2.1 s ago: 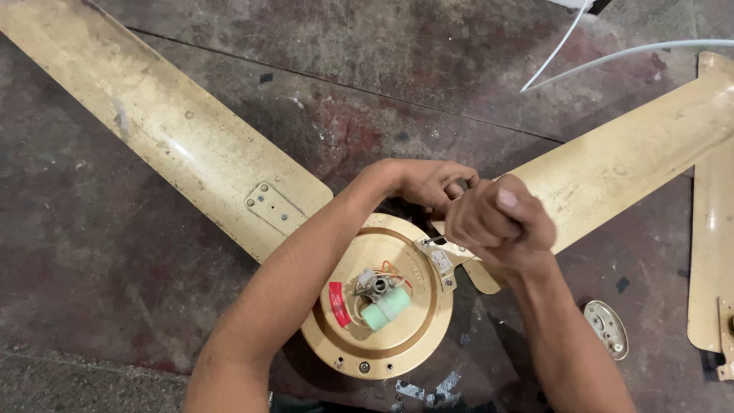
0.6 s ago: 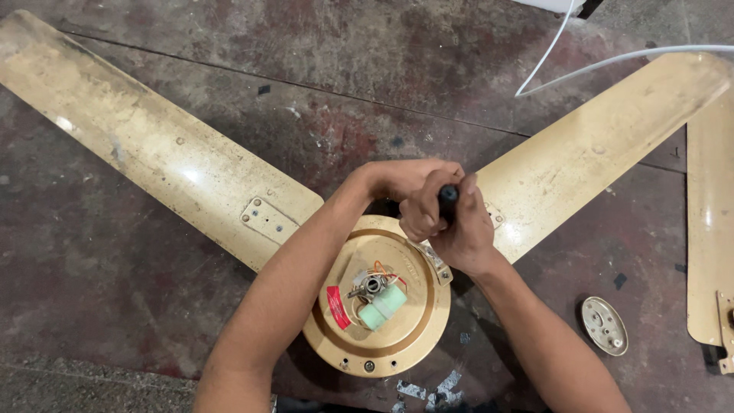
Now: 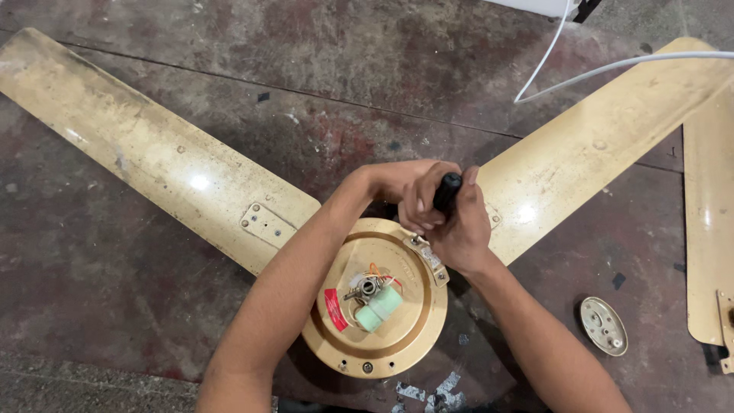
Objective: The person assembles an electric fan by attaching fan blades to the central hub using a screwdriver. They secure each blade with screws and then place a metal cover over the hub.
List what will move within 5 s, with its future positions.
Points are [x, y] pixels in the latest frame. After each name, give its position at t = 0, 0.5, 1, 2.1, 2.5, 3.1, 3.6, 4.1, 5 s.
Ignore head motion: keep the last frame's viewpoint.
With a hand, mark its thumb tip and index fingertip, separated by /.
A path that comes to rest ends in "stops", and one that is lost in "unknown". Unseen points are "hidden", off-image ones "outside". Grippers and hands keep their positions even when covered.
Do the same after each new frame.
black-handled screwdriver: [445, 196] [423, 206] [425, 211] [421, 217] [422, 218] [425, 208] [408, 208] [412, 201] [421, 226]
gold fan blade with bracket: [594, 149] [602, 142] [593, 148] [605, 141] [605, 147] [601, 151] [598, 150] [574, 165] [582, 171]
left hand: [439, 211]/[452, 198] [420, 220]/[456, 190] [430, 217]/[452, 195] [431, 210]/[463, 187] [424, 217]/[460, 190] [425, 212]/[455, 191] [445, 201]/[456, 190] [418, 214]/[446, 198] [458, 213]/[452, 207]
right hand: [478, 173]/[426, 203] [436, 209]/[420, 194] [450, 198]/[415, 214] [427, 230]/[413, 202] [445, 201]/[411, 201] [452, 198]/[406, 193] [424, 191]/[386, 204] [429, 186]/[411, 184] [426, 245]/[418, 214]

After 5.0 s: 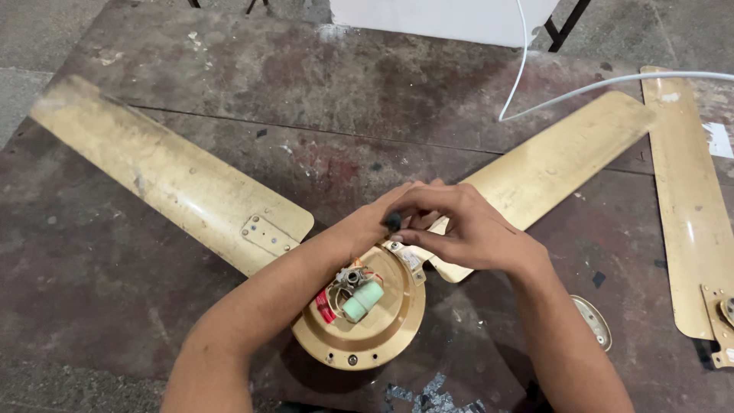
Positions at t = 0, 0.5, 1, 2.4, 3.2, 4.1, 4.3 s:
black-handled screwdriver: [393, 223] [407, 215] [408, 219] [416, 215] [400, 217] [413, 212] [413, 216]
gold fan blade with bracket: [548, 170] [564, 178] [579, 165] [570, 170] [559, 167] [562, 174] [562, 179]
left hand: [441, 218]/[436, 214] [417, 240]/[441, 210] [447, 222]/[450, 203] [445, 211]/[444, 201] [442, 211]/[447, 203] stops
right hand: [399, 239]/[390, 212] [411, 227]/[396, 199] [394, 231]/[389, 205] [404, 223]/[400, 199] [391, 222]/[400, 199] [403, 217]/[406, 187] [409, 209]/[411, 183]

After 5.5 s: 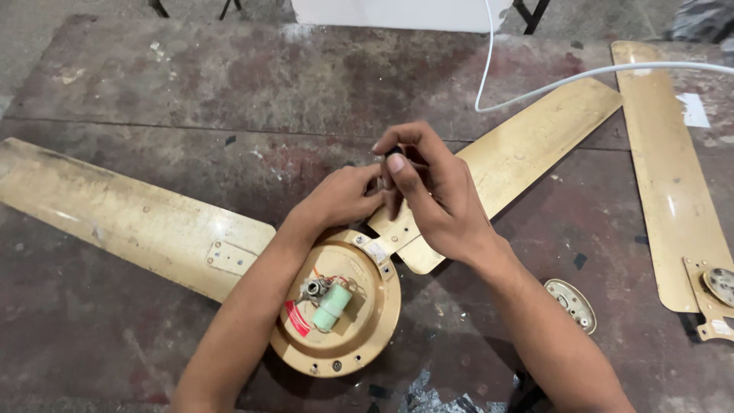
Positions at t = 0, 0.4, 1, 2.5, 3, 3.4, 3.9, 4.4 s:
black-handled screwdriver: [392, 161] [465, 215] [442, 276] [429, 290] [435, 286] [439, 287] stops
small metal screw: [359, 240] [359, 240] hidden [368, 249] [373, 255] [375, 254] [370, 253] hidden
left hand: [390, 195]/[387, 192] [402, 225]/[384, 225] [356, 252]/[360, 240] [366, 249]/[371, 245] [368, 258]/[372, 252] [373, 255]/[368, 247] [365, 254]/[376, 246] [375, 249]/[364, 242]
right hand: [395, 160]/[384, 151] [448, 213]/[448, 203] [428, 267]/[429, 258] [421, 287]/[423, 273] [431, 287]/[413, 254] [441, 293]/[406, 253] stops

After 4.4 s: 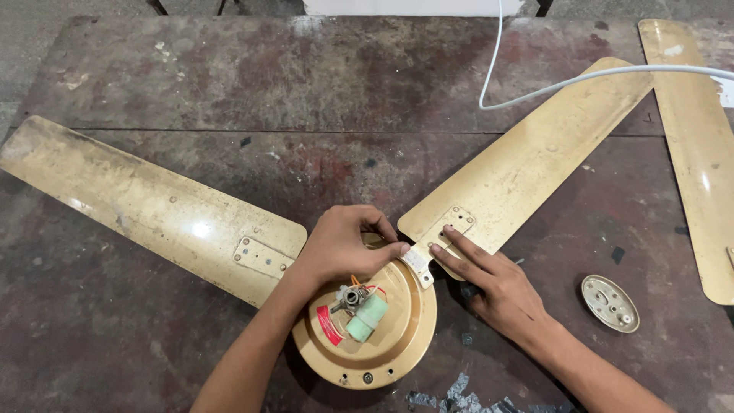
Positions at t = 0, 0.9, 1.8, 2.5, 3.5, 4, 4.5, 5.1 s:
left hand: [403, 249]/[390, 242] [400, 252]/[395, 243] [402, 249]/[402, 241] [409, 250]/[385, 240] [404, 250]/[390, 240] [405, 241]/[394, 233] [401, 254]/[408, 242] [408, 250]/[401, 240]

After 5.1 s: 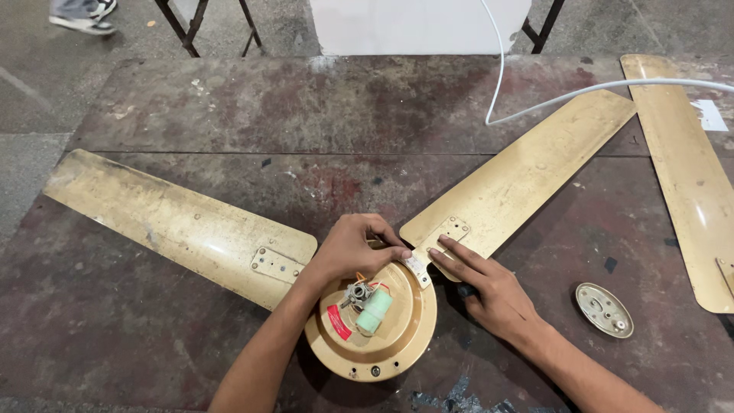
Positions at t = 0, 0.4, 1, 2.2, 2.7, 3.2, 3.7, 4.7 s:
black-handled screwdriver: [464, 290] [464, 291] [464, 291] [464, 296] [463, 296] [463, 295] [467, 300] [535, 300]
gold fan blade with bracket: [523, 176] [522, 175] [522, 177] [522, 177] [521, 178] [519, 177] [519, 177] [543, 175]
left hand: [406, 256]/[400, 247] [407, 257]/[395, 245] [402, 253]/[400, 245] [364, 218]/[354, 211] [370, 236]/[371, 220] [368, 230]/[370, 220] [365, 230]/[366, 206] [365, 217]/[364, 210]
right hand: [477, 298]/[430, 253] [478, 298]/[430, 252] [476, 298]/[429, 252] [478, 304]/[429, 255] [478, 304]/[429, 256] [476, 302]/[427, 255] [478, 304]/[431, 258] [505, 288]/[481, 266]

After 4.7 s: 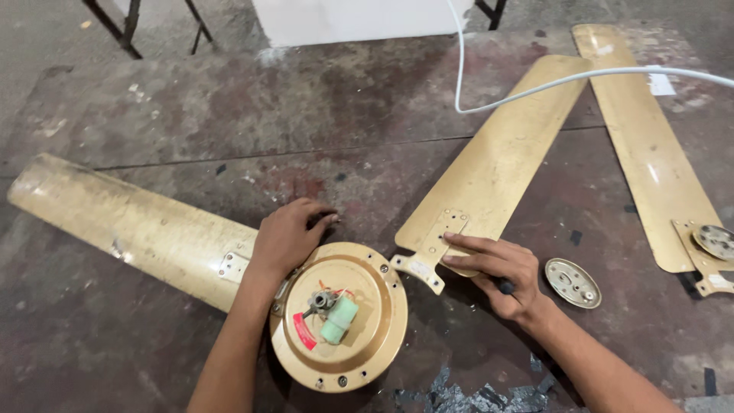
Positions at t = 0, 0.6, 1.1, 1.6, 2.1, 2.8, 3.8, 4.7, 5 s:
black-handled screwdriver: [505, 286] [560, 251] [569, 253] [667, 200] [614, 254] [625, 235] [632, 242] [651, 241] [653, 242]
gold fan blade with bracket: [501, 161] [502, 148] [524, 143] [521, 154] [515, 147] [536, 157] [545, 149] [575, 136] [574, 141]
oval metal cover: [572, 283] [572, 283] [572, 283] [572, 283] [556, 274] [569, 230] [574, 239] [594, 234] [596, 238]
left hand: [332, 219]/[330, 212] [338, 228]/[344, 205] [476, 268]/[494, 240] [498, 280]/[505, 265] [485, 285]/[486, 264] [538, 331]/[562, 319] [570, 290]/[567, 272] [589, 280]/[583, 266] [590, 280]/[583, 266]
right hand: [475, 276]/[450, 258] [529, 248]/[500, 239] [540, 246]/[507, 239] [632, 194]/[606, 183] [560, 297]/[566, 234] [564, 253]/[574, 211] [578, 264]/[569, 220] [599, 265]/[582, 216] [600, 267]/[583, 220]

